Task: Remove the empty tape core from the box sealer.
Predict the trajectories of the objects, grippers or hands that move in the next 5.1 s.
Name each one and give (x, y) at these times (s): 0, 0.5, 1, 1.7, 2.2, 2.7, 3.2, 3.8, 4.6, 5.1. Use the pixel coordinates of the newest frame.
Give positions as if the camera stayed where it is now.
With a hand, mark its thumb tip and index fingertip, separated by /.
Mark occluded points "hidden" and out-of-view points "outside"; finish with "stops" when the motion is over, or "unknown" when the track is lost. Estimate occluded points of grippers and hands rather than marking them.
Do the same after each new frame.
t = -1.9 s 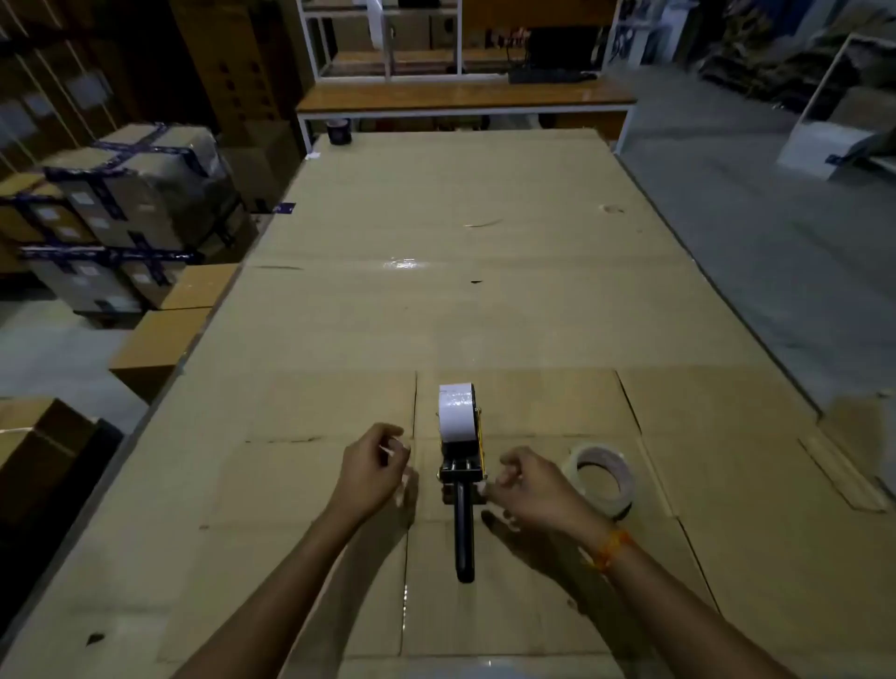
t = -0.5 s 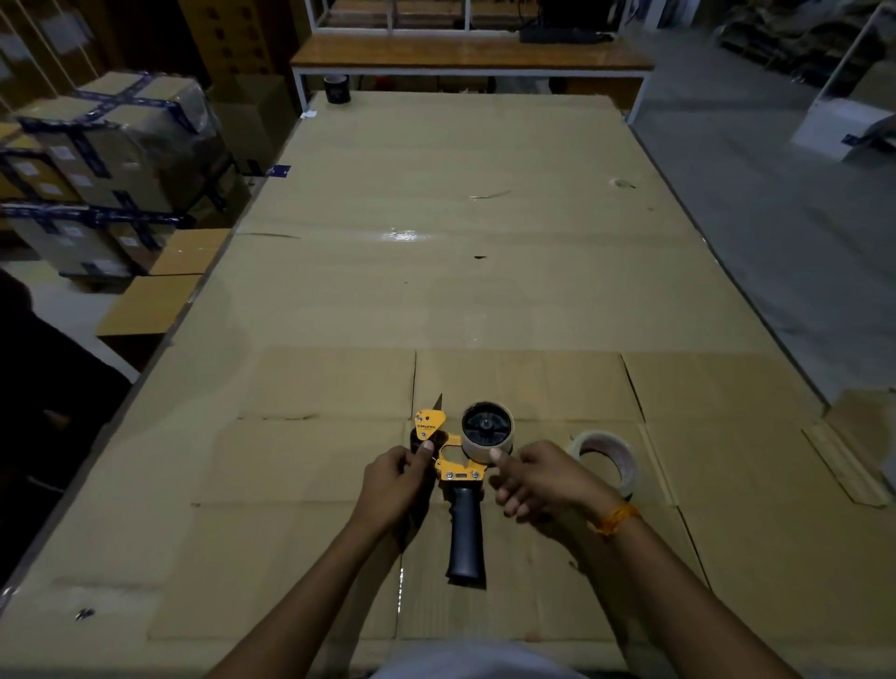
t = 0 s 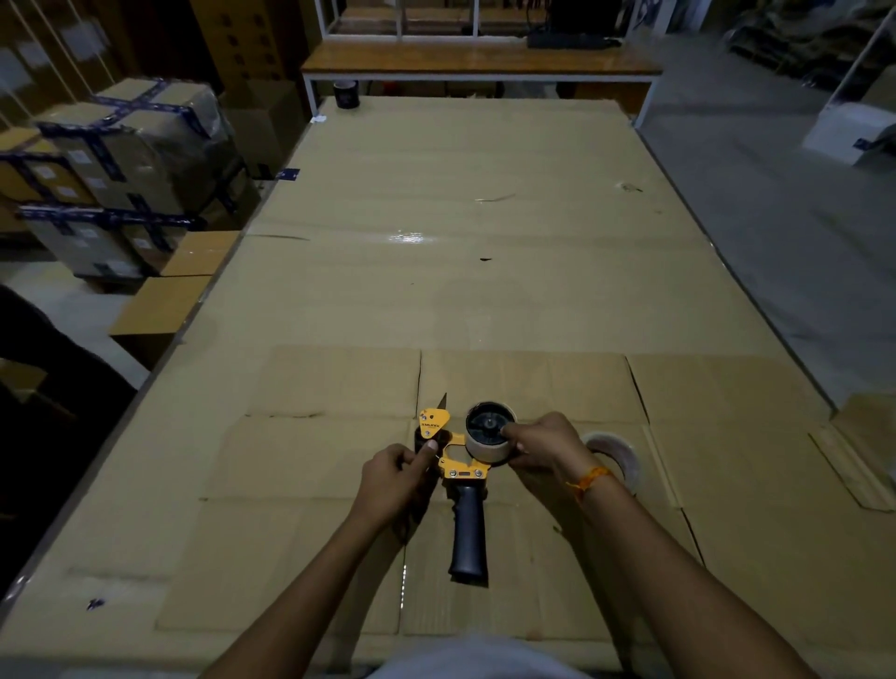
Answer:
yellow and black tape dispenser: (463, 469) (464, 470) (459, 467) (472, 473) (467, 487) (467, 481) (459, 486) (445, 496) (438, 481) (436, 469)
empty white tape core: (490, 433) (491, 432) (484, 427) (486, 431) (487, 430) (487, 432) (492, 432) (478, 441) (467, 418) (456, 408)
left hand: (430, 443)/(420, 472) (432, 443)/(419, 471) (426, 444)/(415, 470) (469, 432)/(457, 453) (481, 443)/(482, 444) (476, 438)/(487, 445) (470, 443)/(482, 457) (469, 457)/(472, 465) (474, 451)/(439, 392) (469, 436)/(467, 393)
right hand: (497, 435)/(514, 444) (502, 435)/(519, 438) (495, 425)/(509, 433) (497, 414)/(505, 421) (497, 424)/(516, 418) (500, 423)/(514, 419) (498, 475)/(495, 421) (481, 478)/(484, 421) (473, 456)/(482, 411) (466, 444)/(473, 401)

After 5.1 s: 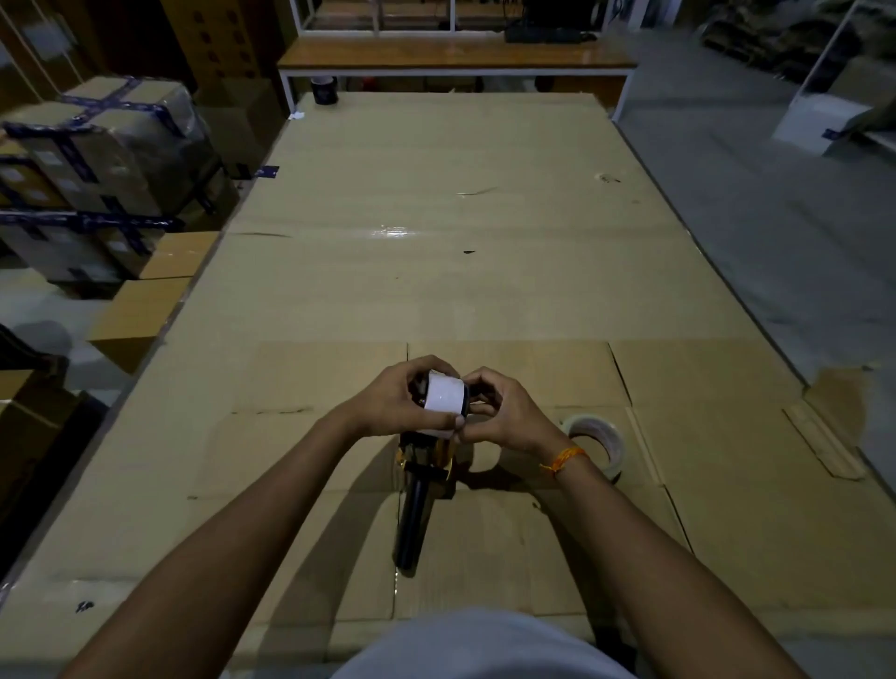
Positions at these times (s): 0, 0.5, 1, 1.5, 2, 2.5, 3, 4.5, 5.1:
yellow and black tape dispenser: (426, 456) (431, 459) (430, 462) (431, 462) (434, 463) (433, 472) (433, 472) (433, 475) (427, 469)
empty white tape core: (444, 396) (436, 397) (432, 398) (427, 400) (423, 402) (424, 409) (423, 410) (409, 418) (413, 408)
left hand: (457, 422)/(454, 381) (455, 422)/(452, 379) (454, 420)/(450, 378) (452, 419)/(444, 378) (449, 420)/(443, 379) (451, 423)/(440, 386) (449, 424)/(438, 389) (430, 423)/(425, 394) (444, 417)/(425, 383)

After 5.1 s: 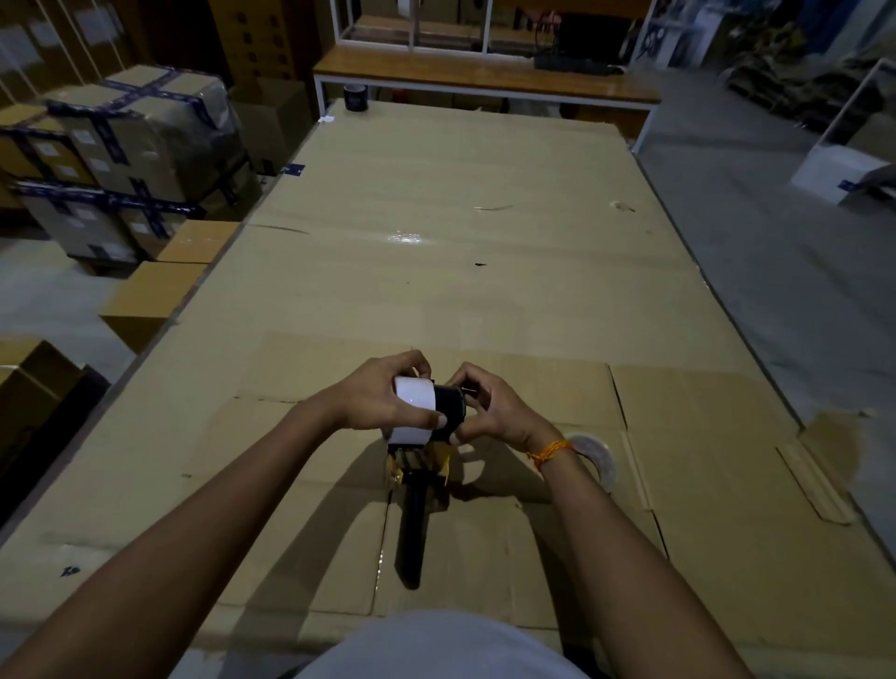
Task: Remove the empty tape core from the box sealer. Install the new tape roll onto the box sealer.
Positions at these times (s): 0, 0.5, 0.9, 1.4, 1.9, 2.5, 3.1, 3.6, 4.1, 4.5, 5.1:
yellow and black tape dispenser: (420, 466) (439, 444) (444, 451) (435, 467) (435, 467) (435, 467) (435, 467) (446, 463) (425, 463) stops
empty white tape core: (412, 406) (396, 371) (417, 381) (443, 389) (504, 395) (552, 396) stops
clear tape roll: (585, 462) (585, 462) (585, 462) (585, 462) (585, 462) (585, 462) (588, 462) (522, 417) (449, 407) (442, 411) (435, 419)
left hand: (441, 418)/(426, 385) (421, 388)/(393, 353) (439, 401)/(417, 358) (467, 412)/(432, 371) (527, 440)/(484, 342) (499, 432)/(478, 378) (483, 467)/(472, 436) (449, 464)/(445, 439) (401, 456)/(387, 449) (384, 429)/(370, 440) (384, 428)/(367, 436)
right hand: (453, 435)/(455, 397) (470, 420)/(471, 389) (478, 415)/(459, 402) (483, 397)/(475, 400) (495, 417)/(510, 365) (548, 411)/(572, 374) (564, 484)/(591, 428) (502, 445)/(520, 382) (431, 434)/(450, 382) (426, 441)/(441, 383) (425, 449)/(433, 395)

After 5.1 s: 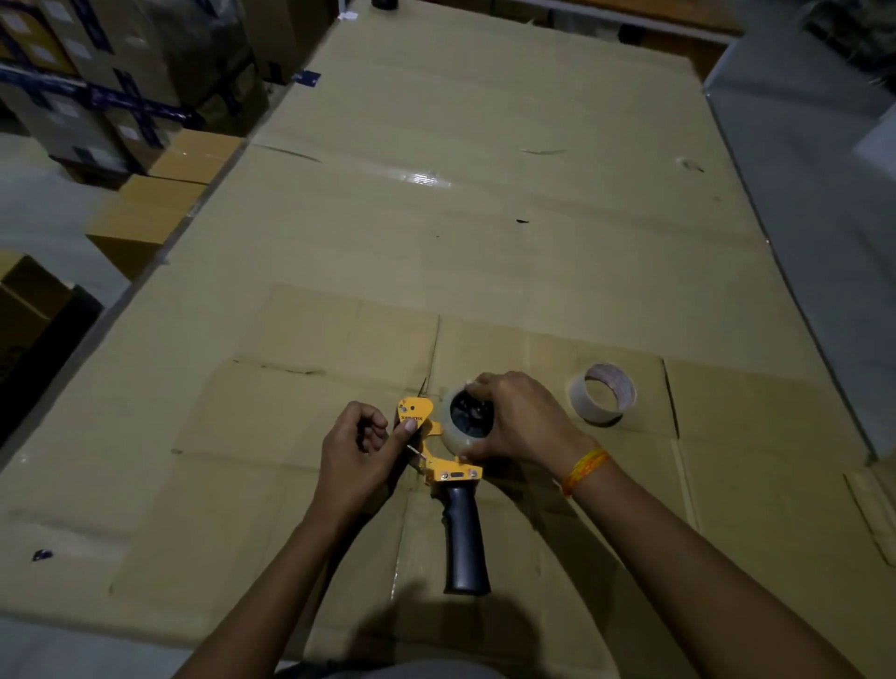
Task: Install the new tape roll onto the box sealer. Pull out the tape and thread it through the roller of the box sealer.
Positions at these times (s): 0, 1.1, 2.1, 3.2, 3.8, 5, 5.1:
yellow and black tape dispenser: (452, 469) (444, 473) (457, 479) (459, 475) (459, 469) (488, 443) (489, 444)
clear tape roll: (470, 417) (478, 411) (477, 423) (471, 418) (468, 410) (455, 392) (454, 393)
left hand: (410, 423)/(389, 429) (405, 434)/(390, 438) (440, 452)/(430, 446) (436, 454)/(421, 461) (417, 464)/(403, 460) (376, 420)/(379, 422) (383, 413)/(386, 416)
right hand: (456, 453)/(467, 384) (429, 498)/(431, 452) (445, 531)/(476, 495) (450, 505)/(472, 500) (461, 498)/(476, 485) (508, 462)/(508, 439) (508, 461)/(505, 437)

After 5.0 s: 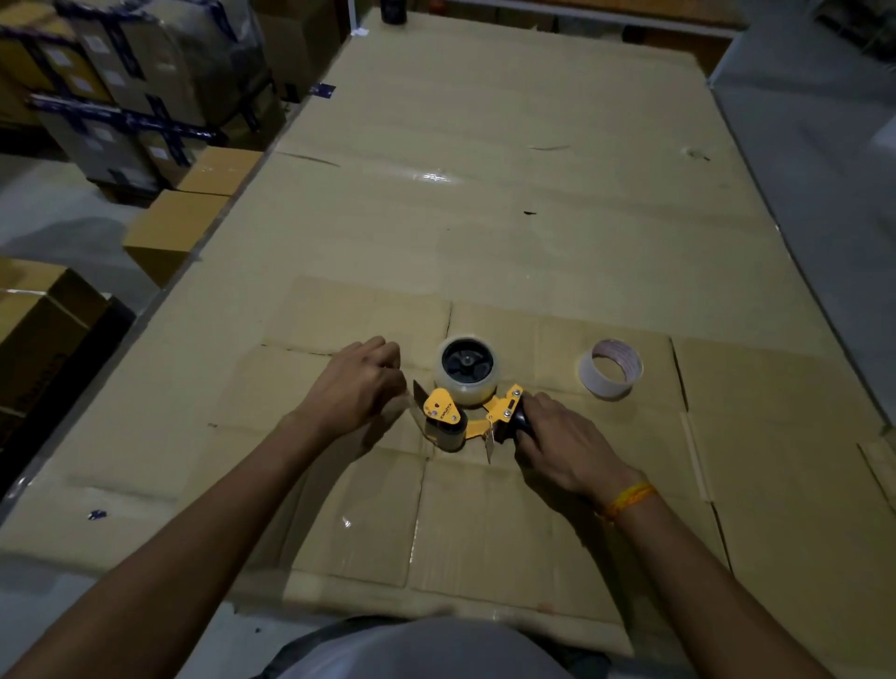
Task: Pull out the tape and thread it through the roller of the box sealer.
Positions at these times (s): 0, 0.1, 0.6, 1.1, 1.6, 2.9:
left hand: (393, 393)/(396, 395) (400, 387)/(402, 390) (407, 372)/(393, 368) (400, 371)/(397, 354) (426, 379)/(417, 351) (373, 331)/(370, 360)
right hand: (519, 430)/(518, 409) (518, 428)/(515, 407) (499, 428)/(518, 414) (487, 422)/(524, 422) (483, 424)/(523, 419) (467, 431)/(489, 454)

